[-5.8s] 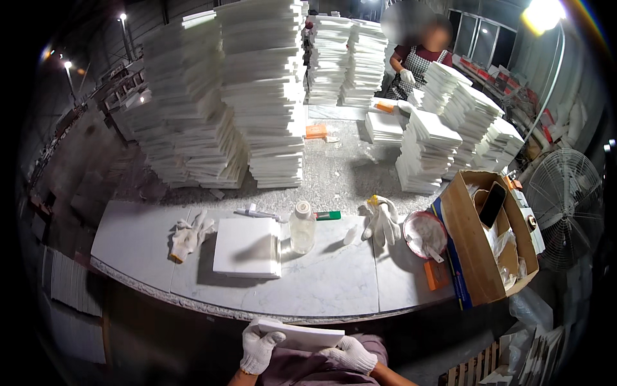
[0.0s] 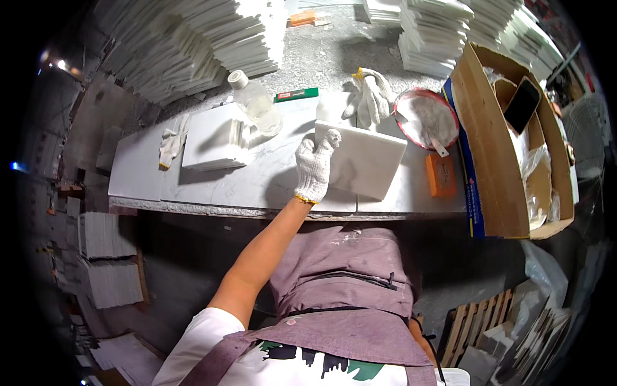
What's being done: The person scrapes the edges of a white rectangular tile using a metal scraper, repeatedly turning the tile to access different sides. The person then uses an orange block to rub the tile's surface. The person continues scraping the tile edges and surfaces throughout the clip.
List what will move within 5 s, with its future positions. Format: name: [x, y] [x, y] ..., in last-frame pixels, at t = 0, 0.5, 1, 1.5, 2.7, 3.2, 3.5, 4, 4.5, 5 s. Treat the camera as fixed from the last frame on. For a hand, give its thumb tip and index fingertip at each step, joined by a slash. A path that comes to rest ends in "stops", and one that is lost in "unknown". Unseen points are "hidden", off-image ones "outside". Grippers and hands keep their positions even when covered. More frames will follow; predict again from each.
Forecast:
white marble tile: [359, 160] [360, 161] [359, 156] [369, 161] stops
metal scraper blade: [435, 142] [435, 142] [435, 142] [435, 142] [426, 140] [426, 136] [413, 135] [404, 136] stops
left hand: [329, 135]/[330, 141] [329, 136]/[328, 144] [339, 126]/[330, 142] [349, 127]/[341, 134] [349, 130]/[338, 137] [348, 128]/[339, 140] [346, 131]/[340, 138] stops

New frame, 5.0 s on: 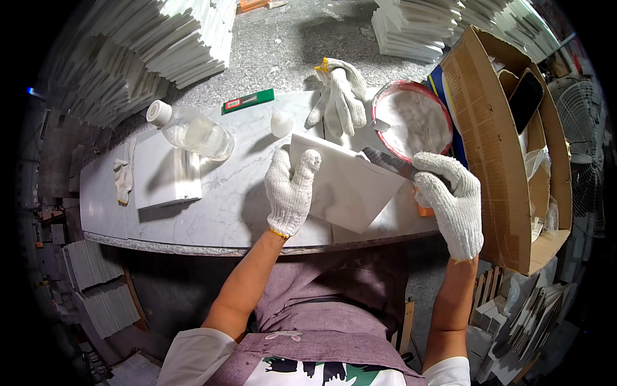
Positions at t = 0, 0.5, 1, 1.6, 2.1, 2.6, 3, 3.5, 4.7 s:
metal scraper blade: [389, 162] [390, 163] [389, 164] [384, 154] [371, 164] [438, 134] [423, 138] hidden [404, 152]
small translucent squeeze bottle: [281, 124] [281, 124] [281, 124] [281, 124] [281, 124] [281, 124] [281, 124] [281, 124] [410, 198]
left hand: [316, 155]/[302, 155] [316, 154]/[301, 156] [312, 154]/[302, 153] [311, 155]/[303, 153] [315, 159]/[300, 159] [312, 162]/[297, 169] [309, 166]/[298, 174] [318, 173]/[306, 158] [315, 165]/[304, 161]
right hand: [420, 178]/[417, 161] [420, 178]/[418, 161] [421, 180]/[419, 163] [421, 157]/[413, 151] [403, 157]/[397, 160] [457, 151]/[456, 140] [437, 136]/[444, 118] [307, 126]/[295, 101] [425, 207]/[426, 162]

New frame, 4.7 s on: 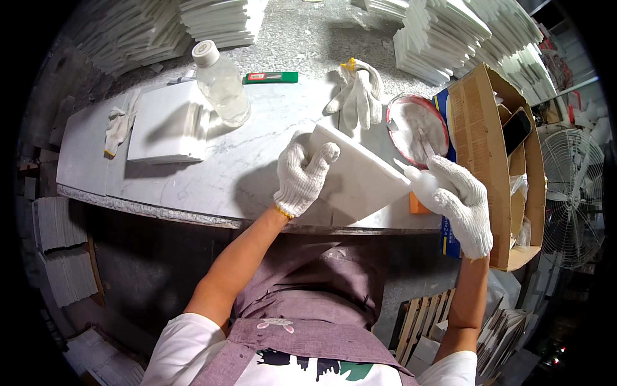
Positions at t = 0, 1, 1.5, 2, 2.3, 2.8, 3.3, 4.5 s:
white marble tile: [358, 173] [357, 174] [356, 173] [356, 174] [356, 174] [357, 174] [357, 174] [286, 223]
small translucent squeeze bottle: [422, 183] [411, 180] [410, 180] [411, 180] [411, 181] [411, 181] [420, 185] [304, 131]
left hand: [333, 147]/[320, 142] [331, 150]/[320, 145] [332, 149]/[322, 144] [332, 150]/[321, 144] [332, 149]/[322, 145] [334, 148]/[322, 142] [334, 148]/[323, 146] [237, 194]/[239, 204]
right hand: [431, 195]/[433, 160] [421, 185]/[418, 158] [420, 185]/[416, 158] [419, 184]/[416, 159] [418, 185]/[416, 159] [418, 186]/[417, 159] [428, 194]/[428, 160] [302, 140]/[305, 119]

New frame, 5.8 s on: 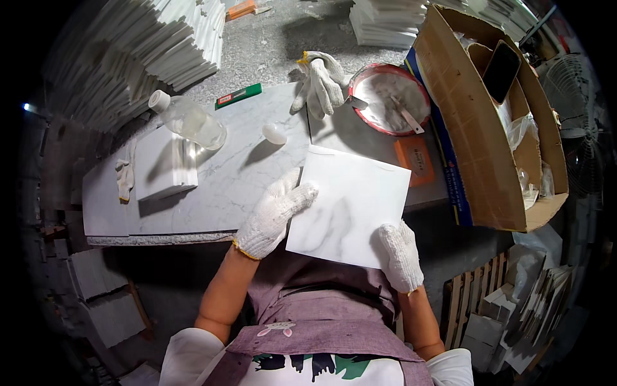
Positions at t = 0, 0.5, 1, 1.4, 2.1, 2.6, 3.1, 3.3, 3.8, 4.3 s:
white marble tile: [348, 207] [351, 199] [354, 190] [354, 184] [347, 175] stops
metal scraper blade: [407, 115] [407, 115] [407, 115] [407, 115] [407, 115] [403, 116] [405, 123] [405, 128] [397, 133] [401, 132]
left hand: [315, 189]/[322, 174] [323, 202]/[324, 187] [313, 188]/[316, 175] [322, 175]/[316, 157] [320, 146]/[316, 141] [329, 136]/[328, 144] [330, 138]/[322, 150] stops
right hand: [382, 225]/[372, 223] [382, 221]/[372, 215] [376, 223]/[370, 212] [370, 219]/[368, 208] [421, 148]/[436, 129] [417, 121]/[417, 116] [423, 134]/[421, 128] [420, 134]/[417, 127] [414, 135]/[409, 131] [418, 139]/[416, 132]

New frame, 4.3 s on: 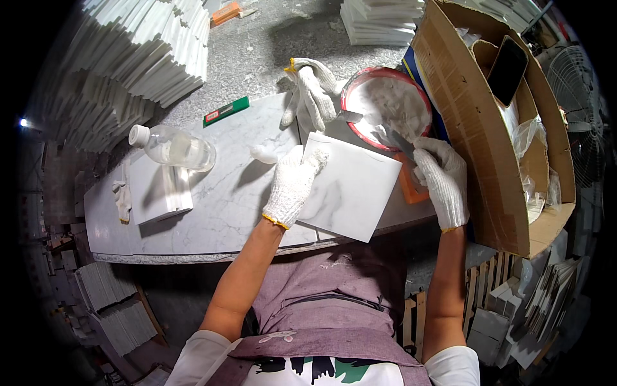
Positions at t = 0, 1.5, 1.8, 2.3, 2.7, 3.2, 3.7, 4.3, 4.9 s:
white marble tile: [347, 186] [348, 209] [345, 219] [343, 221] [346, 193] [361, 154] [360, 140] [350, 156] [366, 172]
metal scraper blade: [401, 142] [405, 141] [355, 204] [360, 166] [391, 133] [417, 128] [415, 119] [437, 124] [455, 184]
left hand: [323, 152]/[316, 164] [311, 186]/[310, 175] [303, 192]/[311, 179] [303, 197]/[310, 185] [305, 170]/[308, 165] [318, 113]/[320, 121] [327, 90]/[326, 95] [329, 95]/[337, 103] [317, 113]/[332, 117]
right hand: [419, 152]/[417, 144] [429, 157]/[420, 142] [392, 197]/[379, 182] [396, 175]/[388, 158] [413, 143]/[408, 136] [443, 143]/[437, 131] [438, 138]/[435, 121] [449, 145]/[445, 132] [455, 188]/[436, 169]

